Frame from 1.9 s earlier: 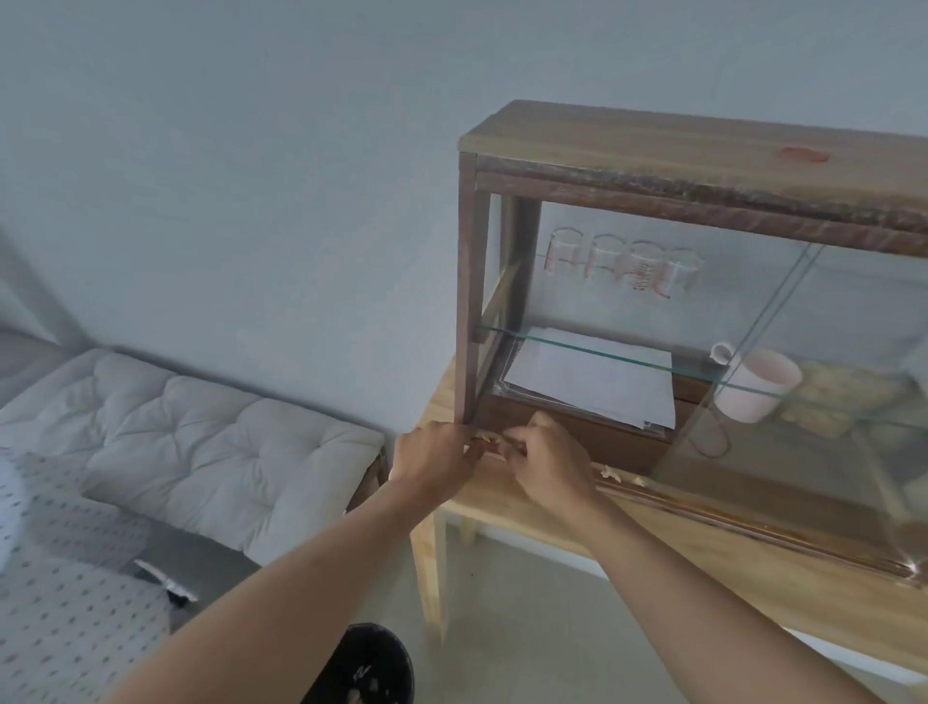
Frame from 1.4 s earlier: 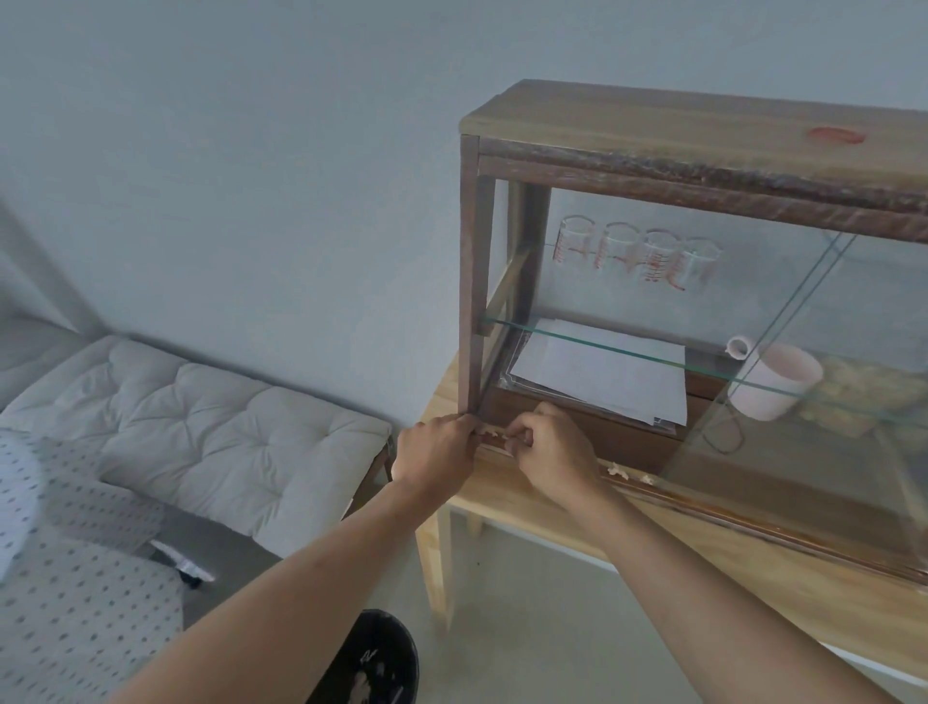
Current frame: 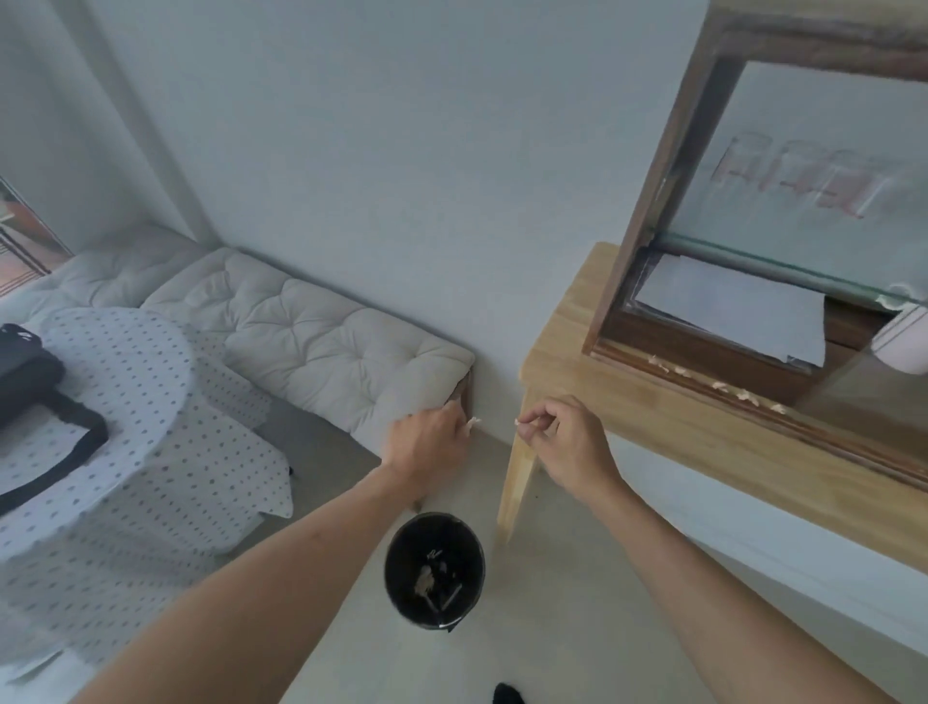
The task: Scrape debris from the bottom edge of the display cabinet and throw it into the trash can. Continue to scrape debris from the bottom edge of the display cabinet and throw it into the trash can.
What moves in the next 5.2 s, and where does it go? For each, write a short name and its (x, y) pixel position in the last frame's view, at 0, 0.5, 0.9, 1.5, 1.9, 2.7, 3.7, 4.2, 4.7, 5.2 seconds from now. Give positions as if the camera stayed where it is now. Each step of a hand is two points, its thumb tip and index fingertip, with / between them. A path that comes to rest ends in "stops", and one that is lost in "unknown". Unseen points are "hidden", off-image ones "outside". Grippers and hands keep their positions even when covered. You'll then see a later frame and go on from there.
pale debris scrap: (473, 422) (415, 522) (407, 558) hidden hidden hidden hidden hidden hidden hidden
pale debris scrap: (518, 422) (455, 528) (444, 560) hidden hidden hidden hidden hidden hidden hidden
pale debris scrap: (657, 361) (657, 361) (657, 361) (657, 361) (657, 361) (657, 361) (652, 366) (553, 403) (459, 437) (414, 510)
pale debris scrap: (682, 372) (682, 372) (682, 372) (682, 372) (682, 372) (682, 372) (683, 373) (625, 395) (504, 439) (454, 513)
left hand: (465, 419)/(456, 425) (402, 518)/(403, 528) (396, 557)/(399, 563) (404, 553)/(402, 531) (446, 512)/(439, 480) (656, 394)/(645, 352) (652, 361)/(651, 360) (571, 393)/(574, 393) (454, 434)/(458, 434) (408, 509)/(413, 510)
right hand: (522, 430)/(520, 430) (460, 530)/(459, 533) (451, 560)/(448, 563) (461, 555)/(466, 542) (497, 512)/(507, 493) (706, 406)/(710, 397) (687, 378)/(687, 376) (626, 398)/(628, 401) (507, 441)/(510, 445) (456, 512)/(459, 517)

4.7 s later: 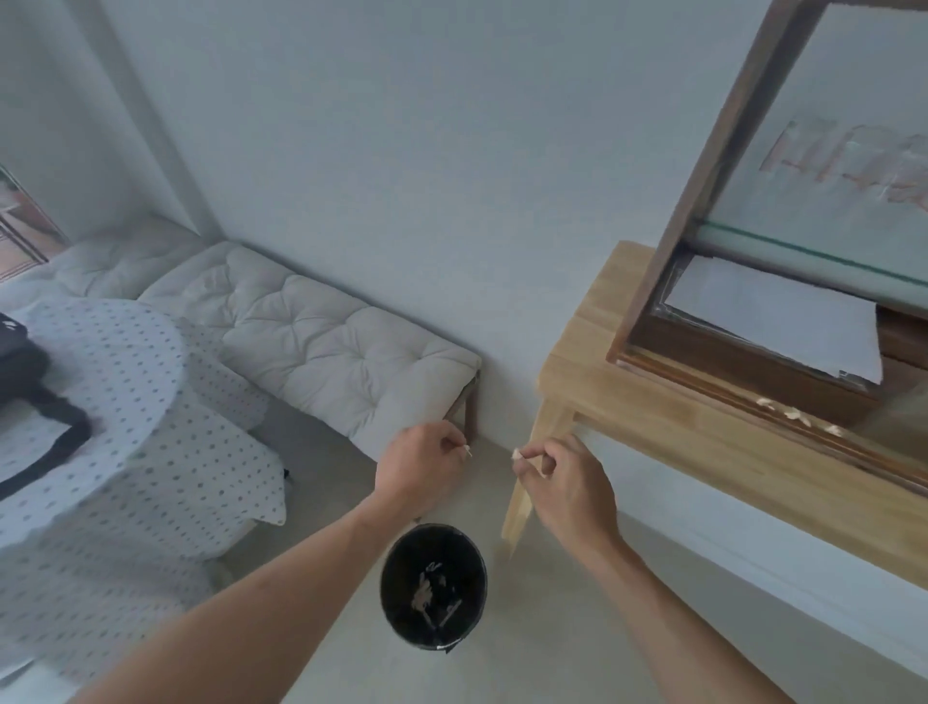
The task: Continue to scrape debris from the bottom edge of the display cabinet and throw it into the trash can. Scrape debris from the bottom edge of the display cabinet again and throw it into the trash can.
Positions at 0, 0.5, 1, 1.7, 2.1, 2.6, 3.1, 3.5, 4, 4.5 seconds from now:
pale debris scrap: (467, 450) (414, 526) (405, 570) hidden hidden hidden hidden hidden hidden hidden
pale debris scrap: (518, 454) (458, 530) (444, 566) hidden hidden hidden hidden hidden hidden hidden
pale debris scrap: (767, 404) (767, 404) (767, 404) (767, 404) (767, 404) (767, 404) (767, 404) (763, 407) (704, 400) (530, 424)
pale debris scrap: (796, 415) (796, 415) (796, 415) (796, 415) (796, 415) (796, 415) (796, 415) (790, 416) (772, 420) (602, 441)
left hand: (462, 446)/(465, 446) (408, 525)/(413, 526) (399, 568)/(405, 569) (413, 553)/(406, 528) (488, 494)/(467, 449) (679, 419)/(650, 369) (776, 409)/(767, 386) (772, 407)/(765, 396) (724, 404)/(718, 405) (544, 433)/(545, 435)
right hand: (521, 457)/(524, 462) (460, 530)/(462, 535) (445, 566)/(448, 568) (477, 572)/(488, 555) (540, 504)/(549, 489) (751, 435)/(755, 422) (808, 426)/(811, 405) (799, 424)/(796, 416) (780, 424)/(779, 433) (605, 445)/(609, 457)

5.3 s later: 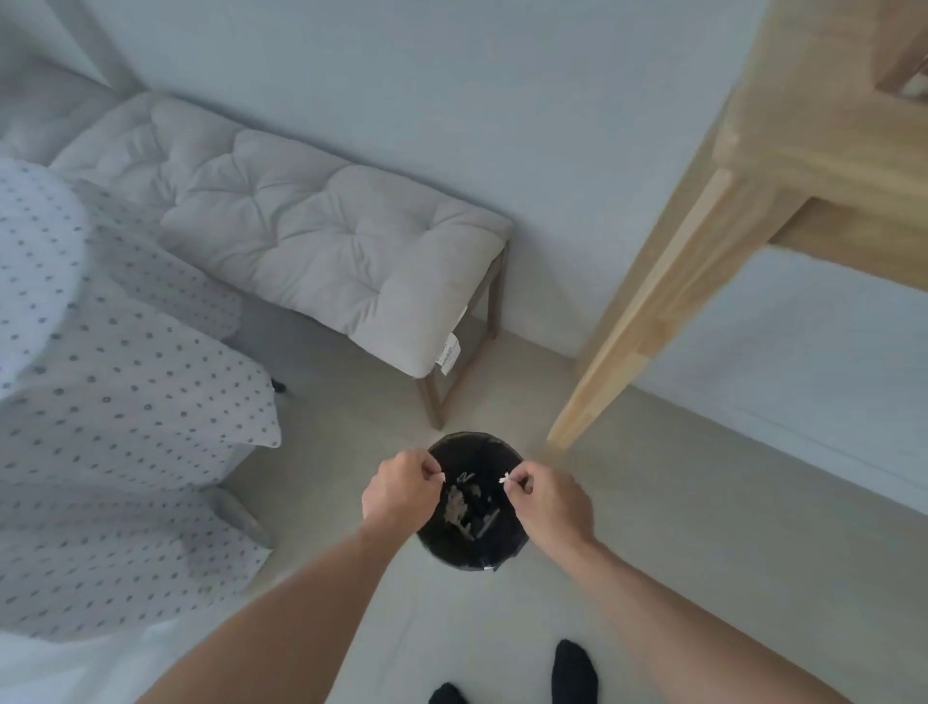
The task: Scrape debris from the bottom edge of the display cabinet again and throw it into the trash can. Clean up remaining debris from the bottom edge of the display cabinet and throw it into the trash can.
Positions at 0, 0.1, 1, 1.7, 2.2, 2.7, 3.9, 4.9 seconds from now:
pale debris scrap: outside outside outside outside outside hidden (552, 424) hidden
left hand: (434, 474)/(440, 477) (435, 481)/(442, 483) (512, 447)/(490, 391) outside outside outside (414, 436)/(371, 353) (346, 511)/(321, 456)
right hand: (511, 477)/(514, 487) (504, 481)/(506, 489) (615, 467)/(622, 448) outside outside outside (561, 422)/(560, 433) (508, 486)/(514, 475)

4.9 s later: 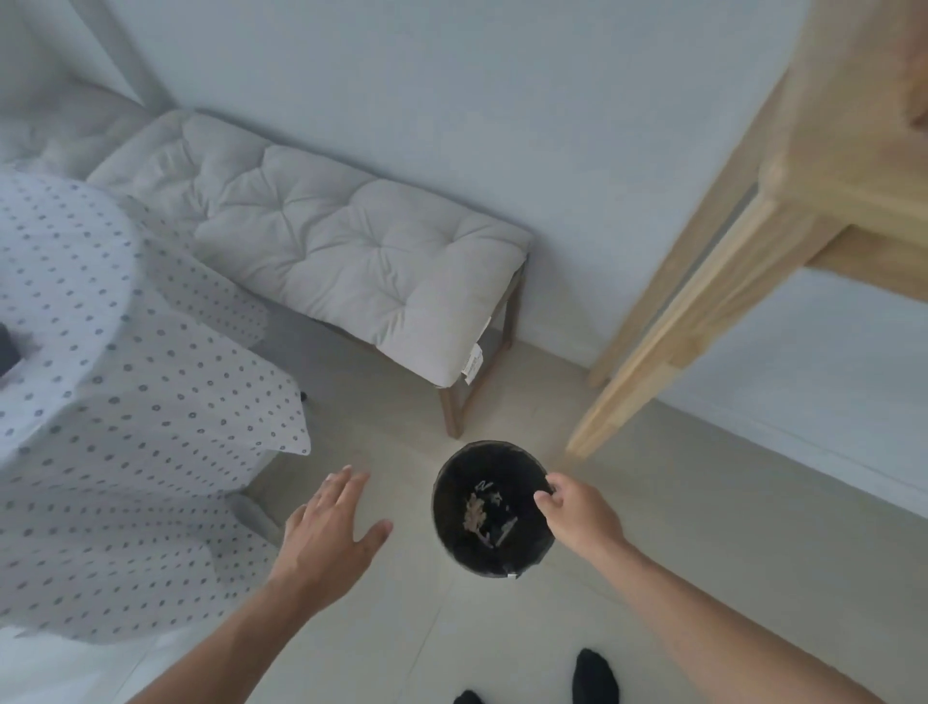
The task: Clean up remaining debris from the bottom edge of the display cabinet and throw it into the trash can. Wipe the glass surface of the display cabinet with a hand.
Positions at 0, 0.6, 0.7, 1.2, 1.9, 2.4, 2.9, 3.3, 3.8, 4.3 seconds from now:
left hand: (389, 514)/(362, 462) (818, 377)/(716, 243) outside/(856, 154) outside outside outside outside outside outside outside
right hand: (540, 491)/(544, 481) outside outside unknown

